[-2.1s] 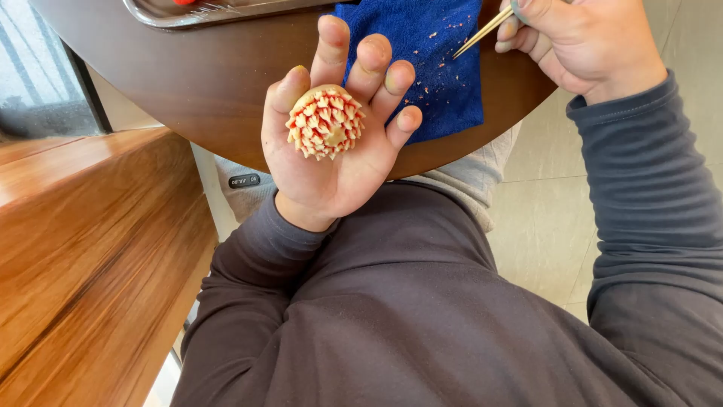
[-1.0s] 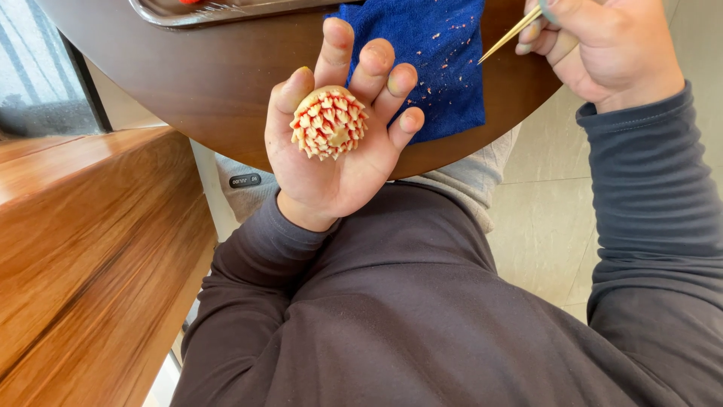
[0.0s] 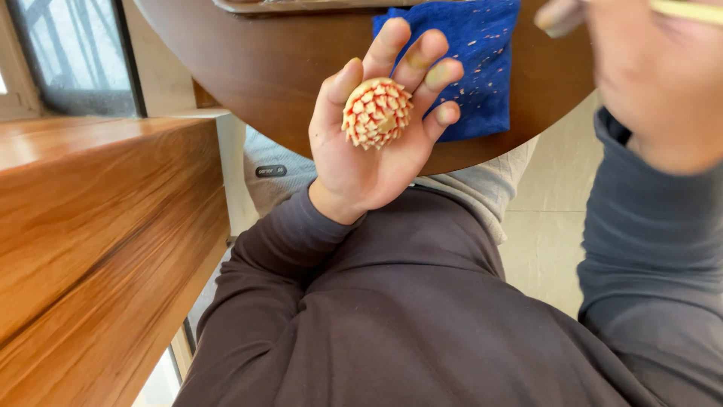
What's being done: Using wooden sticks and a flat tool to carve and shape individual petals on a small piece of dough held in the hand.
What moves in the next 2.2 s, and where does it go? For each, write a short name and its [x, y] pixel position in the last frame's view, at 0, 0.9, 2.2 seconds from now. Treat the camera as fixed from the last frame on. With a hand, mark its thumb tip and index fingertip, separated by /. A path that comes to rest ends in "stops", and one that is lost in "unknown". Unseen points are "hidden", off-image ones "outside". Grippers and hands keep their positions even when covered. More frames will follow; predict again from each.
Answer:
cream and red dough flower: [376, 112] [372, 101] [402, 106]
pair of pointed wooden sticks: hidden [590, 161] [505, 90]
left hand: [358, 66]/[405, 27] [339, 49]/[379, 35] [368, 54]/[426, 3]

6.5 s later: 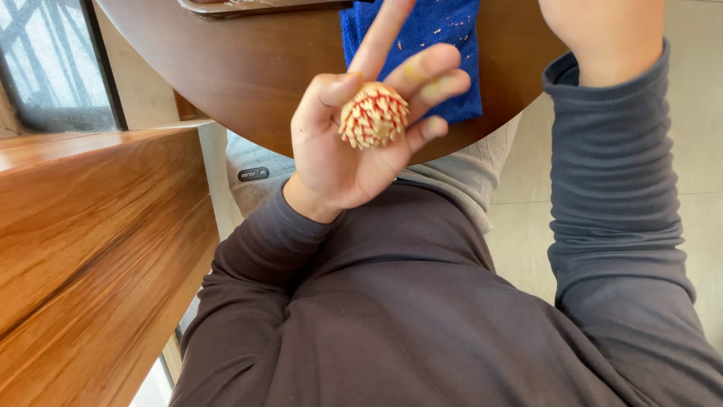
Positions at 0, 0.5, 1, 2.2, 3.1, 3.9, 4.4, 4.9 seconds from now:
cream and red dough flower: [374, 115] [370, 105] [382, 99] [398, 108] [402, 113] [401, 115] [388, 111] [390, 119]
pair of pointed wooden sticks: hidden hidden [588, 23] [523, 177] [524, 180] [527, 182] [547, 170] [534, 151]
left hand: [355, 83]/[408, 6] [352, 70]/[394, 1] [355, 66]/[388, 15] [377, 73]/[413, 20] [382, 77]/[424, 11] [378, 81]/[421, 15] [359, 83]/[393, 15] [355, 104]/[362, 10]

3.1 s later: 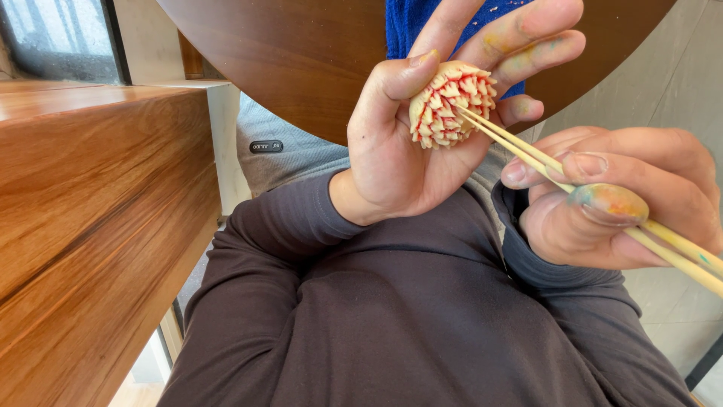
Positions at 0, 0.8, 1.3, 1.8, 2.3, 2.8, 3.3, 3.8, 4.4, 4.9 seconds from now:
cream and red dough flower: [451, 104] [450, 106] [435, 100] [436, 110] [434, 110] [432, 109] [435, 111] [441, 115] [448, 115] [449, 113]
pair of pointed wooden sticks: [596, 199] [598, 201] [618, 189] [603, 165] [592, 160] [594, 176] [597, 177] [598, 181] [600, 190] [604, 191]
left hand: [435, 61]/outside [430, 65]/outside [407, 65]/outside [400, 88]/outside [398, 93]/outside [394, 93]/outside [395, 94]/outside [398, 96]/outside [406, 91]/outside [413, 86]/outside
right hand: [624, 213]/[584, 164] [629, 216]/[585, 168] [700, 206]/[638, 170] [690, 133]/[591, 144] [668, 122]/[568, 139] [646, 144]/[574, 143] [652, 151]/[564, 139] [661, 150]/[566, 150] [676, 163]/[577, 156] [678, 176]/[585, 159]

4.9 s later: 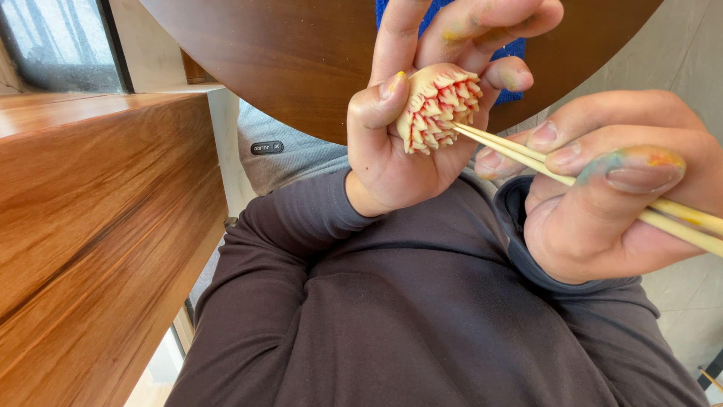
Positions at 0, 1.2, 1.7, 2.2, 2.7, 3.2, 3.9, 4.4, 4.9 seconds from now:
cream and red dough flower: [438, 107] [452, 103] [454, 104] [455, 105] [404, 71] [380, 61] [380, 57] [372, 61] [377, 59]
pair of pointed wooden sticks: [594, 183] [599, 189] [599, 189] [607, 190] [691, 39] outside outside outside [634, 80]
left hand: [400, 81]/outside [419, 57]/outside [426, 58]/[486, 29] [426, 57]/outside [382, 13]/outside [360, 7]/outside outside [343, 9]/outside [347, 3]/outside
right hand: [667, 166]/[575, 150] [710, 212]/[622, 181] [701, 218]/[618, 187] [717, 237]/[636, 192] outside outside outside outside [686, 11]/[597, 78]

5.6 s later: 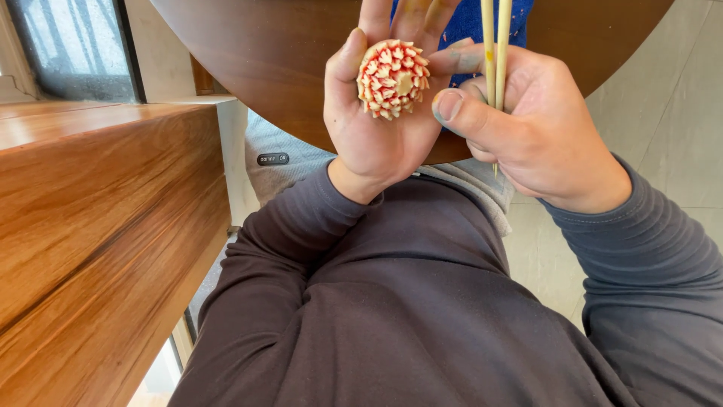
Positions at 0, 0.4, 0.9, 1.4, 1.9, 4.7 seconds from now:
cream and red dough flower: [393, 78] [406, 79] [440, 70] [419, 68] [377, 59] [467, 54]
pair of pointed wooden sticks: [495, 62] [487, 50] [517, 33] [646, 48] [654, 18] [690, 21]
left hand: [358, 33]/outside [365, 23]/outside [411, 28]/outside [392, 17]/outside [341, 12]/outside outside
right hand: [440, 98]/[431, 69] [423, 83]/[424, 63] [450, 70]/[449, 48] outside/[615, 10] outside outside

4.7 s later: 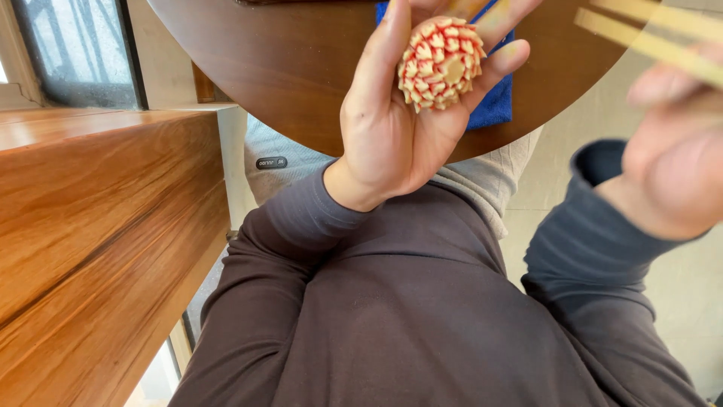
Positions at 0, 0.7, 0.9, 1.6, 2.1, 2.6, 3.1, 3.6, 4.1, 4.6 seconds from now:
cream and red dough flower: [441, 63] [449, 88] [448, 88] [451, 90] [452, 91] [455, 94] [448, 95] [438, 92] stops
pair of pointed wooden sticks: [655, 32] [589, 173] [585, 173] [586, 174] [590, 177] [592, 182] [588, 186] [602, 176] [594, 162] [588, 162]
left hand: [399, 9]/[446, 15] [417, 36]/outside [418, 37]/outside [417, 45]/[478, 3] [420, 42]/[476, 3] [423, 41]/[480, 10] [412, 49]/[465, 2] [395, 59]/outside [387, 74]/[426, 8] [389, 77]/[426, 12]
right hand: outside/[693, 72] [651, 194]/[621, 150] [643, 197]/[605, 156] [637, 192]/[604, 152] [652, 193]/[589, 158] [650, 202]/[609, 161] [641, 196]/[605, 159] [686, 190]/[616, 175] [678, 142]/[611, 152] [656, 145]/[597, 140]

